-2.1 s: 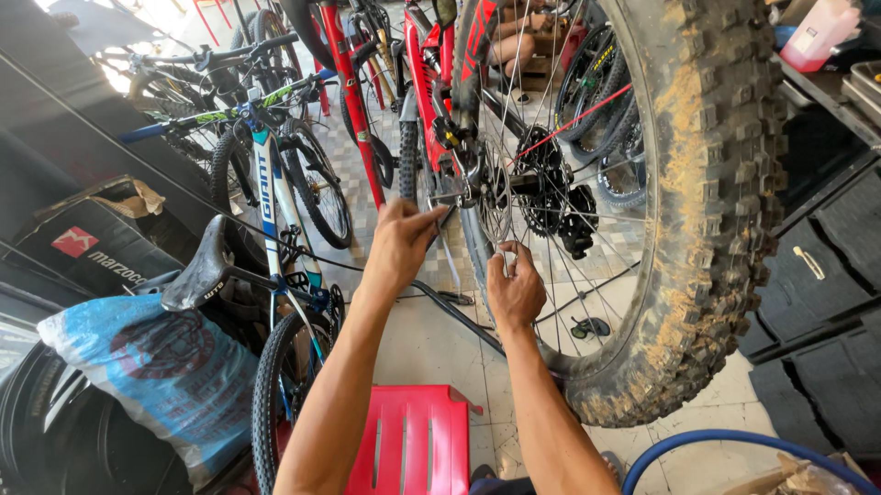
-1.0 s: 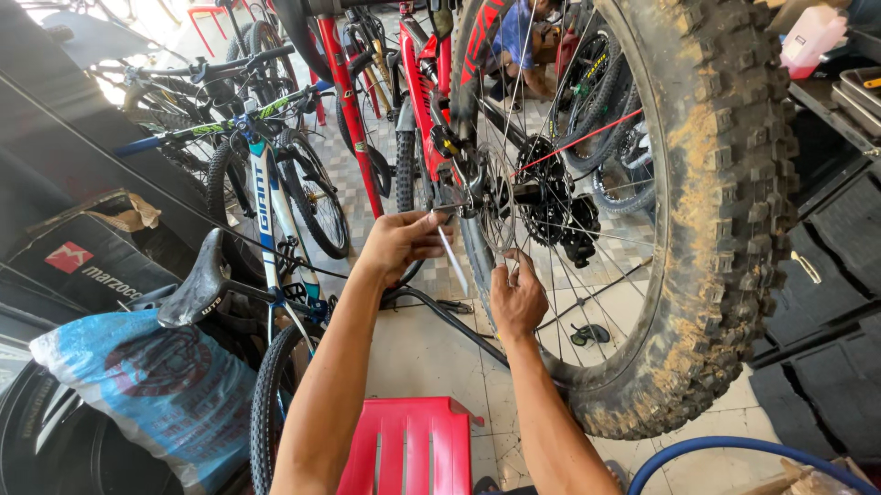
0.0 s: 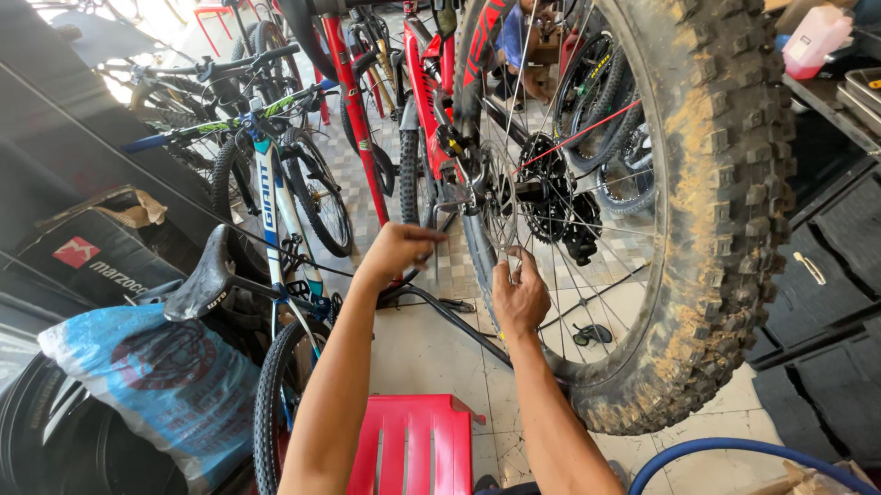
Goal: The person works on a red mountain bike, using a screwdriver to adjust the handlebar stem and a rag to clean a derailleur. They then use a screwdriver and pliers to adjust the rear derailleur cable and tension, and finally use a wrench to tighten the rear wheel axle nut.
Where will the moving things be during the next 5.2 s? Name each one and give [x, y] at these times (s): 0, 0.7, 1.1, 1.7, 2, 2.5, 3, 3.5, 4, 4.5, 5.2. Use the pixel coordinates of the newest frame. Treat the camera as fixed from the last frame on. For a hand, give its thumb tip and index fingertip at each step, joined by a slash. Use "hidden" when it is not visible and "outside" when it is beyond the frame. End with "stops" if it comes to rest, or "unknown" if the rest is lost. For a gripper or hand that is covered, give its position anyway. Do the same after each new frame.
silver L-shaped hex key: [438, 231] [431, 220] [443, 252] [436, 213] [434, 227] [442, 250] [439, 243] [455, 205] [447, 205] [450, 207] [448, 175]
left hand: [431, 245]/[442, 235] [428, 232]/[441, 225] [427, 255]/[451, 249] [426, 225]/[448, 212] [430, 238]/[441, 240] [423, 223]/[451, 244] [447, 230]/[432, 237] [442, 189]/[456, 207] [432, 197]/[425, 212] [427, 209]/[440, 199] [450, 172]/[434, 174]

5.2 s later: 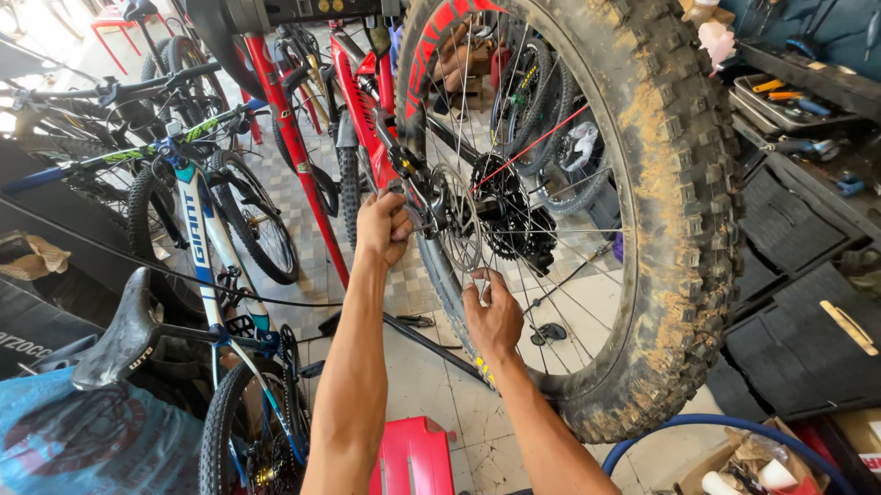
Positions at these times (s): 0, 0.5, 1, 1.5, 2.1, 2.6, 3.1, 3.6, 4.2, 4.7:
silver L-shaped hex key: [401, 201] [403, 196] [391, 184] [386, 178] [388, 173] stops
left hand: [403, 198]/[386, 201] [406, 197]/[386, 197] [403, 172]/[407, 185] [412, 171]/[404, 199] [412, 173]/[401, 205] [413, 170]/[404, 201] [412, 173]/[403, 201] [408, 176]/[412, 189] [405, 181]/[404, 202] [407, 185]/[406, 203]

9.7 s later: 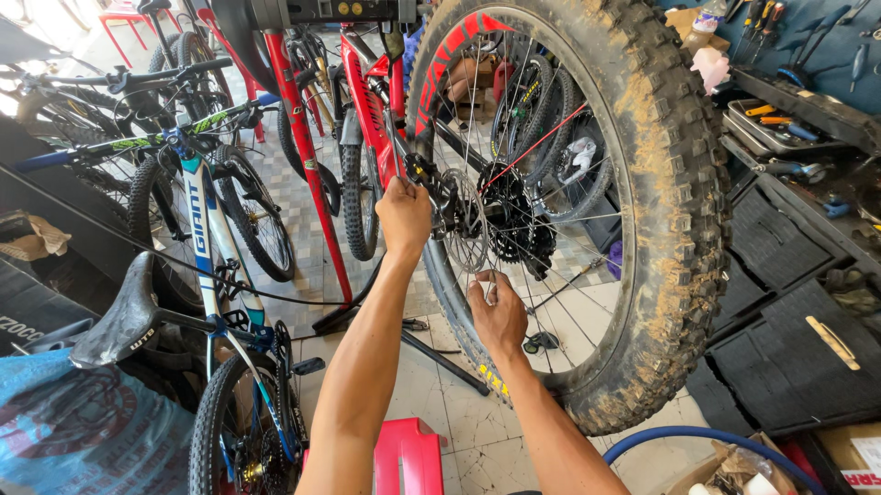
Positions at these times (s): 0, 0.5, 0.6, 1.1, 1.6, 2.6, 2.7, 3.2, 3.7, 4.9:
silver L-shaped hex key: [396, 161] [398, 162] [399, 162] [401, 164] [402, 190] [410, 186] [411, 186] [408, 190] [399, 224] [419, 282]
left hand: [416, 186]/[410, 198] [419, 186]/[408, 198] [419, 185]/[408, 198] [417, 186]/[392, 163] [424, 233]/[420, 229] [431, 228]/[411, 229] [430, 229]/[409, 231] [419, 230]/[410, 227] [396, 231]/[386, 233] [420, 224]/[425, 238]

